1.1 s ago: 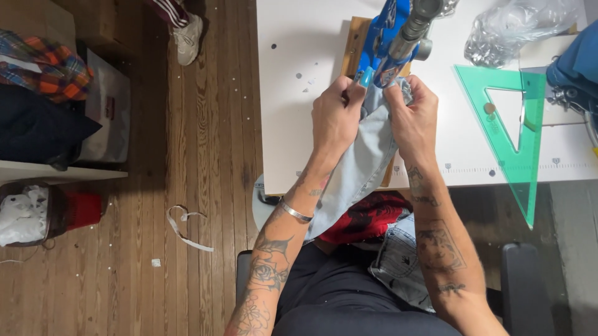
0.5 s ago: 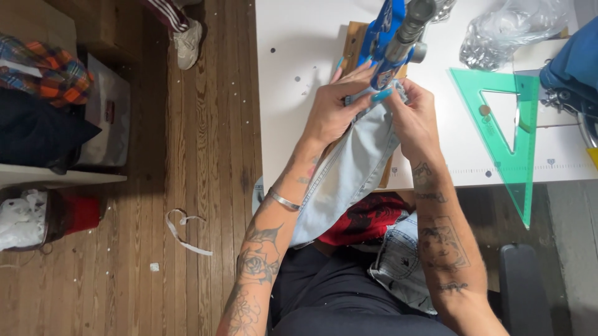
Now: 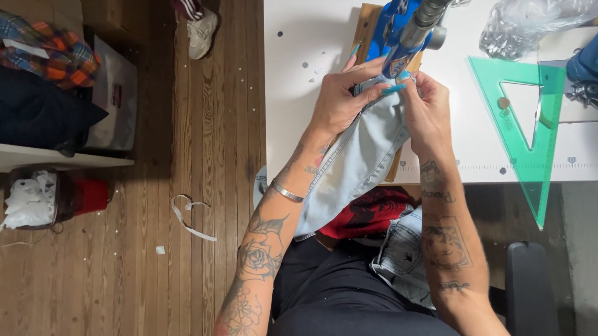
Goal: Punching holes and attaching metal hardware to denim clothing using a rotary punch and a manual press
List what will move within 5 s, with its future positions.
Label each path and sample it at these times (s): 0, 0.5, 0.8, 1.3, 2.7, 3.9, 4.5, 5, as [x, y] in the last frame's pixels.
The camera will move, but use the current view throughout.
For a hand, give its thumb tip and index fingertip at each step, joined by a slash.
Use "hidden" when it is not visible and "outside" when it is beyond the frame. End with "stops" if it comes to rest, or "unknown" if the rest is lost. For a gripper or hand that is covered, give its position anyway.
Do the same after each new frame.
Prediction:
light blue denim garment: [362, 154] [362, 156] [362, 159] [367, 156] [375, 153] stops
clear plastic bag of metal hardware: [527, 25] [527, 25] [527, 25] [515, 27] [519, 15] [499, 13] stops
right hand: [403, 73]/[398, 86] [402, 73]/[400, 90] [406, 81]/[399, 94] [529, 33]/[535, 22] [566, 4]/outside [530, 15]/[521, 5] [538, 1]/outside outside

